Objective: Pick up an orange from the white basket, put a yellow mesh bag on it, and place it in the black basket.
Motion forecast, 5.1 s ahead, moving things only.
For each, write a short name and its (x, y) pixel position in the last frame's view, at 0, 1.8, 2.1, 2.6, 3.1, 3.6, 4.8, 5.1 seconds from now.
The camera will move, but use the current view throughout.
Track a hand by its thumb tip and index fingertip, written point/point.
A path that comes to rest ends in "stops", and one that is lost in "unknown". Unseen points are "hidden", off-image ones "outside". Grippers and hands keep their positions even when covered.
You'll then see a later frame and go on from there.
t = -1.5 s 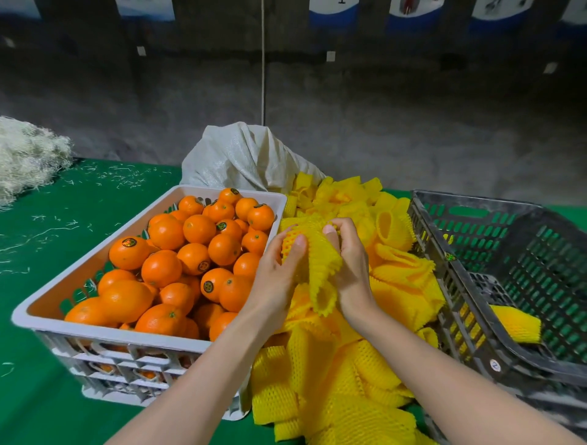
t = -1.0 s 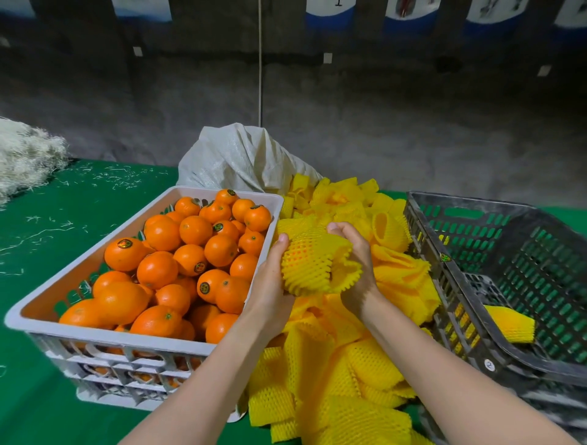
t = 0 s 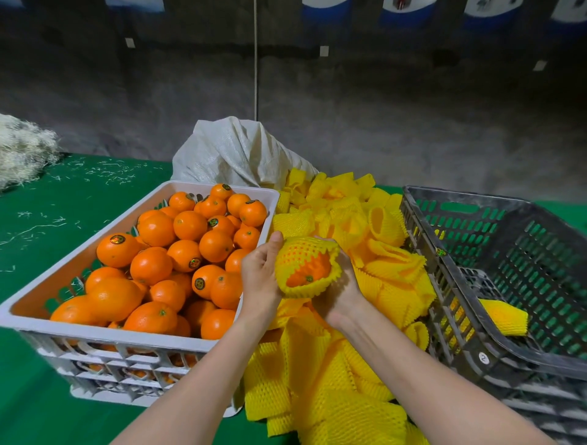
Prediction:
orange: (305, 267) (476, 301) (459, 308) (479, 311) (479, 311) hidden hidden hidden
yellow foam mesh sleeve: (307, 265) (478, 303) (460, 306) (479, 310) (479, 310) hidden hidden hidden
orange with sticker: (227, 290) (227, 290) (227, 290) (227, 290) (227, 290) (227, 290) (247, 248) (272, 256)
yellow foam mesh sleeve: hidden hidden hidden (378, 260) (365, 299) (313, 285) (301, 274) (320, 288)
left hand: (278, 235)/(281, 270) (388, 254)/(391, 230) (382, 268)/(382, 246) (382, 248)/(373, 258) (373, 259)/(369, 278) (305, 274)/(291, 275) (248, 249)/(258, 224) (283, 241)/(283, 234)
right hand: (313, 240)/(298, 242) (468, 312)/(460, 299) (449, 314)/(442, 310) (448, 267)/(444, 261) (364, 297)/(368, 272) (311, 278)/(322, 254) (299, 239)/(299, 241) (314, 248)/(319, 251)

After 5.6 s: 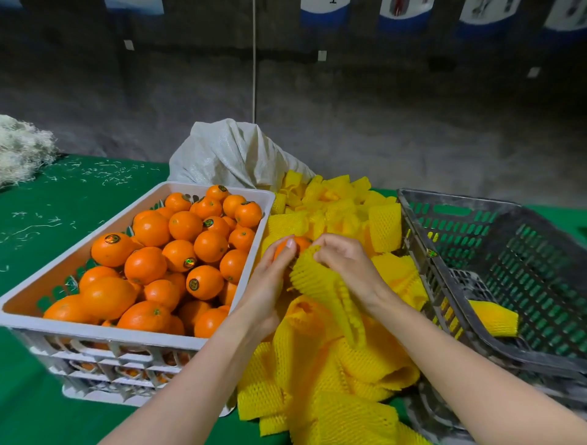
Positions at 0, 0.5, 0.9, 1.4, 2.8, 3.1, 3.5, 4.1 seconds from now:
orange with sticker: (293, 255) (308, 249) (303, 254) (313, 261) (330, 274) (330, 276) (337, 262) (338, 268)
yellow foam mesh sleeve: (327, 289) (321, 280) (328, 280) (327, 275) (332, 275) (331, 276) (339, 262) (336, 267)
left hand: (299, 242)/(306, 238) (320, 250)/(309, 233) (315, 263)/(299, 227) (326, 267)/(317, 238) (308, 231)/(296, 270) (296, 232)/(295, 272) (310, 236)/(325, 244) (315, 231)/(340, 255)
right hand: (312, 253)/(312, 257) (328, 238)/(326, 239) (342, 234)/(335, 235) (343, 229)/(338, 234) (340, 237)/(318, 247) (334, 243)/(316, 253) (350, 235)/(340, 239) (350, 239)/(340, 241)

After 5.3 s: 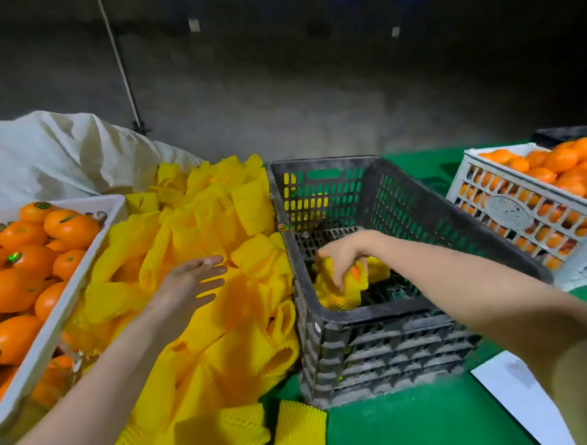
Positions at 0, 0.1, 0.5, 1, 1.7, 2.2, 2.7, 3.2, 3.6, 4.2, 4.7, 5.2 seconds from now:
orange with sticker: (344, 273) (348, 290) (344, 297) hidden hidden hidden hidden hidden hidden hidden hidden hidden
yellow foam mesh sleeve: (342, 275) (344, 289) (342, 297) hidden hidden hidden hidden hidden hidden hidden hidden hidden
orange: (16, 290) (16, 290) (16, 290) (16, 290) (16, 290) (16, 290) (2, 272) (116, 263) (131, 282) (157, 292) stops
yellow foam mesh sleeve: hidden hidden hidden hidden (127, 266) (31, 274) (64, 297) (115, 333) (169, 310) (161, 301) (160, 301) (153, 294)
left hand: (213, 260)/(224, 259) (218, 261)/(229, 261) (215, 269)/(226, 269) (163, 280)/(178, 277) (140, 280)/(134, 276) outside/(9, 280) (16, 280)/outside (112, 267)/(128, 265) (143, 300)/(140, 253) (102, 264)/(141, 268) (100, 257)/(128, 285) (79, 255)/(100, 293)
right hand: (338, 289)/(320, 265) (340, 302)/(327, 282) (337, 304)/(323, 292) (253, 284)/(232, 247) (112, 262)/(92, 229) (46, 256)/(51, 251) (71, 268)/(73, 258) (117, 290)/(94, 284) (180, 274)/(172, 269) (158, 241)/(161, 264) (177, 258)/(149, 287) (170, 258)/(137, 274)

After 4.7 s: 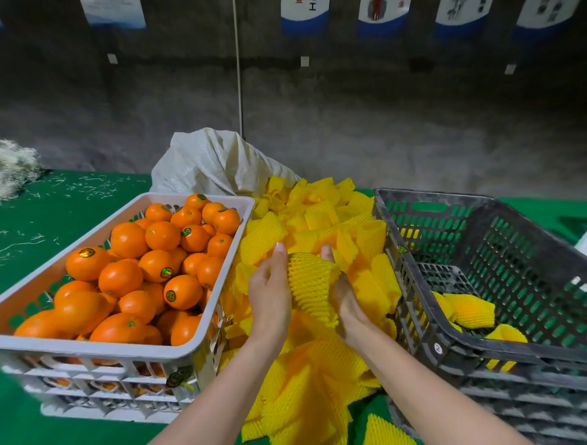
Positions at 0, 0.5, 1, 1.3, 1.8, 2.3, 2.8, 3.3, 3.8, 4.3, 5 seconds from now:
orange: (308, 283) (306, 280) (304, 277) (307, 281) (316, 274) (443, 223) (471, 326) hidden hidden hidden hidden
yellow foam mesh sleeve: (313, 286) (306, 280) (304, 275) (307, 280) (316, 275) (440, 224) (470, 326) hidden hidden hidden hidden
yellow foam mesh sleeve: hidden hidden hidden hidden hidden hidden hidden hidden (333, 271) (287, 242) (238, 256)
left hand: (279, 242)/(298, 268) (266, 238)/(272, 269) (283, 245)/(320, 270) (306, 257)/(321, 264) (300, 230)/(306, 242) (387, 243)/(403, 242) (409, 266)/(424, 269) (365, 270)/(379, 268) (281, 277)/(292, 275) (264, 254)/(263, 251) (180, 242)/(152, 218)
right hand: (325, 256)/(304, 274) (315, 255)/(297, 261) (321, 246)/(316, 255) (317, 249)/(314, 248) (298, 292)/(313, 255) (417, 231)/(445, 208) (450, 343)/(433, 311) (421, 301)/(406, 283) (331, 255)/(343, 249) (295, 230)/(310, 225) (246, 237)/(247, 232)

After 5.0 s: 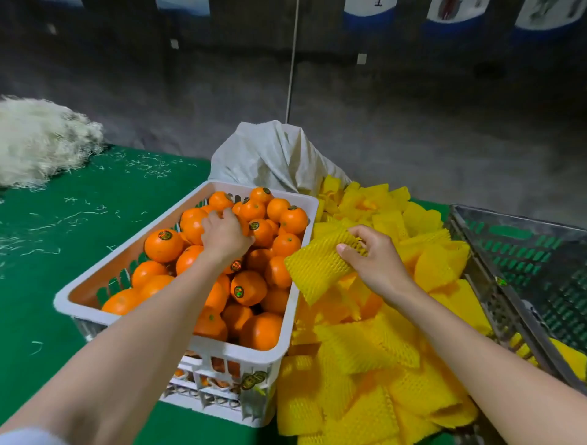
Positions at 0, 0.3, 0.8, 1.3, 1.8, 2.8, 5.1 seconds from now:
orange with sticker: (231, 228) (231, 226) (328, 241) (384, 282) (400, 296) (393, 286) (414, 302)
yellow foam mesh sleeve: (323, 263) (335, 270) (353, 301) (412, 341) (419, 352) (391, 314) (414, 305)
left hand: (251, 236)/(226, 208) (244, 235)/(223, 212) (330, 228)/(341, 224) (378, 261)/(410, 283) (400, 279)/(423, 290) (364, 275)/(401, 284) (415, 266)/(435, 287)
right hand: (334, 244)/(336, 239) (345, 247)/(349, 243) (358, 259)/(367, 258) (397, 291)/(393, 285) (406, 300)/(398, 293) (423, 285)/(412, 282) (428, 271)/(418, 270)

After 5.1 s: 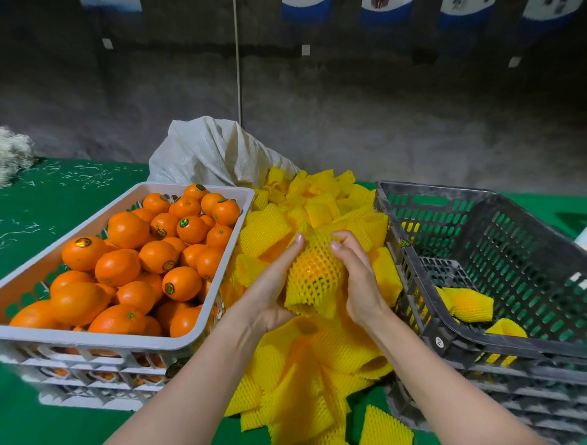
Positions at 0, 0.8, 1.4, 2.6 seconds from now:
orange with sticker: (314, 271) (316, 265) (433, 241) hidden
yellow foam mesh sleeve: (314, 273) (316, 264) (431, 243) hidden
left hand: (307, 238)/(333, 255) (298, 235)/(303, 241) (418, 257)/(414, 243) (243, 258)/(247, 251)
right hand: (323, 240)/(317, 241) (295, 280)/(307, 242) (416, 243)/(423, 221) (294, 242)/(304, 235)

